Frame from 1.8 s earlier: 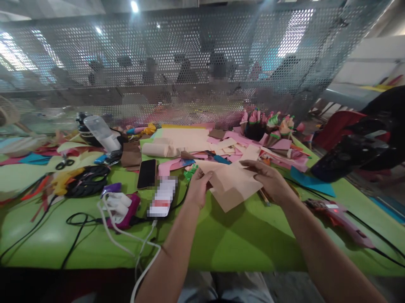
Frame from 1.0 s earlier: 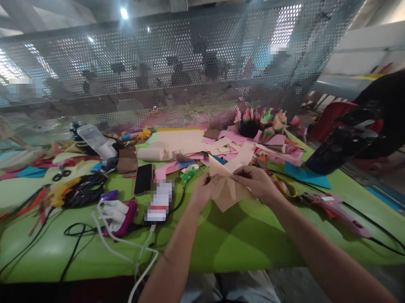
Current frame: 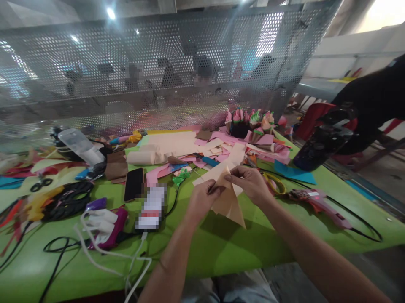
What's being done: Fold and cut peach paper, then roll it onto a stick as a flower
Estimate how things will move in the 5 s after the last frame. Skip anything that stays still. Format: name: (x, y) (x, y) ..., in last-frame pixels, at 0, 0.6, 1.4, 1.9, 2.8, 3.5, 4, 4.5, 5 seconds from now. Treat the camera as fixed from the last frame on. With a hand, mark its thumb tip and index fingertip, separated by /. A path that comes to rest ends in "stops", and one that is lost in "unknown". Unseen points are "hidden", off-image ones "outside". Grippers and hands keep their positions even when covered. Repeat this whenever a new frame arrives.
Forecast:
peach paper sheet: (227, 197) (229, 201) (229, 204) (228, 205) (226, 200) (221, 192) (217, 187) (220, 181) (217, 186)
left hand: (222, 188)/(214, 195) (224, 190)/(218, 196) (225, 193)/(218, 198) (225, 193)/(217, 198) (223, 188)/(215, 194) (219, 181)/(210, 190) (212, 175)/(210, 184) (219, 180)/(215, 184) (219, 182)/(216, 183)
right hand: (224, 176)/(228, 181) (226, 175)/(232, 178) (229, 173)/(234, 175) (229, 174)/(231, 174) (232, 170)/(229, 170) (219, 180)/(225, 183) (221, 181)/(226, 184) (221, 180)/(228, 182) (219, 184)/(228, 186)

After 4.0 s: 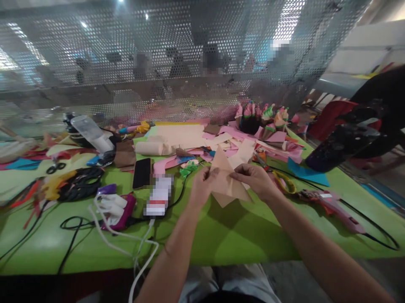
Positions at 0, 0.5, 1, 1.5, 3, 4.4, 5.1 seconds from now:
peach paper sheet: (225, 180) (228, 175) (225, 180) (227, 187) (227, 186) (232, 191) (239, 180)
left hand: (221, 168)/(217, 177) (227, 174)/(223, 178) (228, 176)/(223, 177) (219, 170)/(212, 156) (223, 176)/(223, 175) (227, 180)/(226, 183) (223, 180)/(223, 182)
right hand: (229, 175)/(234, 178) (230, 174)/(236, 176) (227, 178)/(236, 181) (231, 175)/(231, 179) (236, 167)/(244, 172) (236, 168)/(235, 167) (250, 157)/(250, 156)

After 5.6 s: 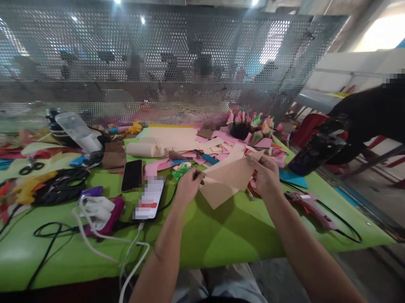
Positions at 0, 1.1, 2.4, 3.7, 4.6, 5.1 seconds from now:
left hand: (202, 173)/(203, 177) (216, 176)/(214, 181) (207, 173)/(209, 175) (209, 175)/(212, 175) (215, 180)/(216, 171) (211, 181)/(210, 179)
right hand: (247, 157)/(247, 157) (225, 172)/(228, 174) (223, 172)/(225, 171) (213, 181)/(214, 177) (217, 178)/(219, 177) (211, 182)/(216, 177)

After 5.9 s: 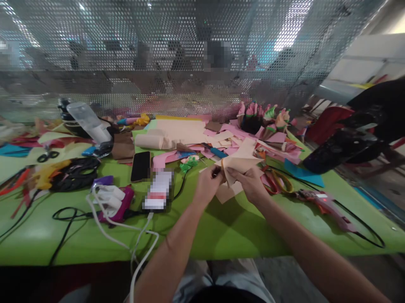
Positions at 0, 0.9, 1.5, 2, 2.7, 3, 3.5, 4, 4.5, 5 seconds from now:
peach paper sheet: (234, 175) (232, 176) (231, 176) (234, 174) (236, 174) (236, 174) (236, 173) (231, 177) (231, 183) (230, 181)
left hand: (222, 174)/(226, 174) (218, 170)/(220, 170) (217, 170)/(221, 164) (222, 170)/(228, 162) (222, 165)/(231, 164) (225, 168)/(230, 164) (229, 178)/(230, 161) (211, 173)/(219, 155) (217, 178)/(228, 156) (223, 172)/(221, 165)
right hand: (226, 169)/(226, 166) (223, 176)/(223, 172) (219, 176)/(223, 182) (223, 173)/(227, 173) (224, 171)/(229, 174) (224, 171)/(228, 173) (222, 171)/(229, 174) (243, 159)/(248, 157) (232, 170)/(232, 167) (237, 166)/(239, 166)

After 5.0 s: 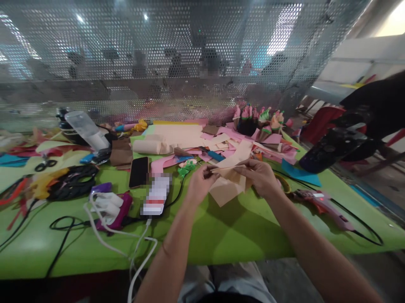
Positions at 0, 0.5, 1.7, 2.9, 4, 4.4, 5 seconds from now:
left hand: (220, 175)/(218, 168) (220, 171)/(217, 166) (215, 171)/(215, 173) (216, 172)/(217, 174) (220, 176)/(223, 177) stops
right hand: (233, 168)/(236, 169) (235, 168)/(236, 168) (233, 169)/(236, 169) (233, 170)/(236, 170) (228, 174)/(228, 174) (227, 174)/(227, 175) (230, 170)/(227, 167)

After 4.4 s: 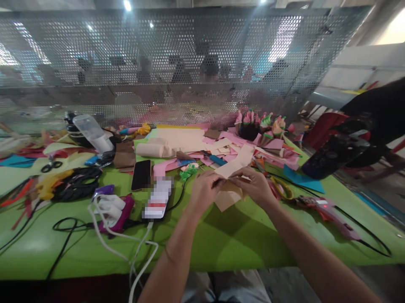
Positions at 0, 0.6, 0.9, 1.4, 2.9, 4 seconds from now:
left hand: (224, 181)/(226, 182) (221, 178)/(224, 181) (216, 173)/(219, 175) (219, 174)/(223, 170) (218, 176)/(223, 172) (226, 179)/(224, 179)
right hand: (229, 178)/(229, 179) (232, 174)/(228, 171) (230, 176)/(229, 168) (227, 174)/(225, 167) (228, 172)/(225, 171) (228, 177)/(228, 176)

